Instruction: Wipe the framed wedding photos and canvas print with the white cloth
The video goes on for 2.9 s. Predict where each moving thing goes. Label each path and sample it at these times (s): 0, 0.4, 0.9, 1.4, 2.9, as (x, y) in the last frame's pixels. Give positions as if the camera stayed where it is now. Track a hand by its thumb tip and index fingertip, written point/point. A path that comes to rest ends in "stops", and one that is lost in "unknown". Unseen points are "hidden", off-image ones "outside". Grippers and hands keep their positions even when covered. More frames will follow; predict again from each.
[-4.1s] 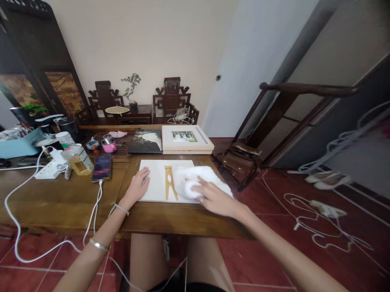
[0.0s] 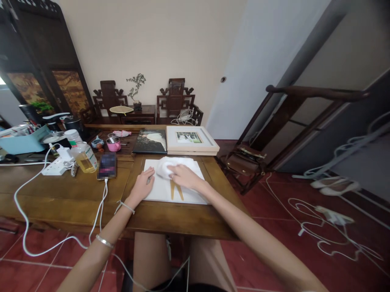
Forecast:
white cloth: (177, 169) (164, 160) (213, 192) (198, 161) (187, 195)
right hand: (173, 175)/(170, 176) (158, 163)/(155, 164) (217, 209)/(208, 208) (195, 167)/(194, 171) (193, 214)/(184, 217)

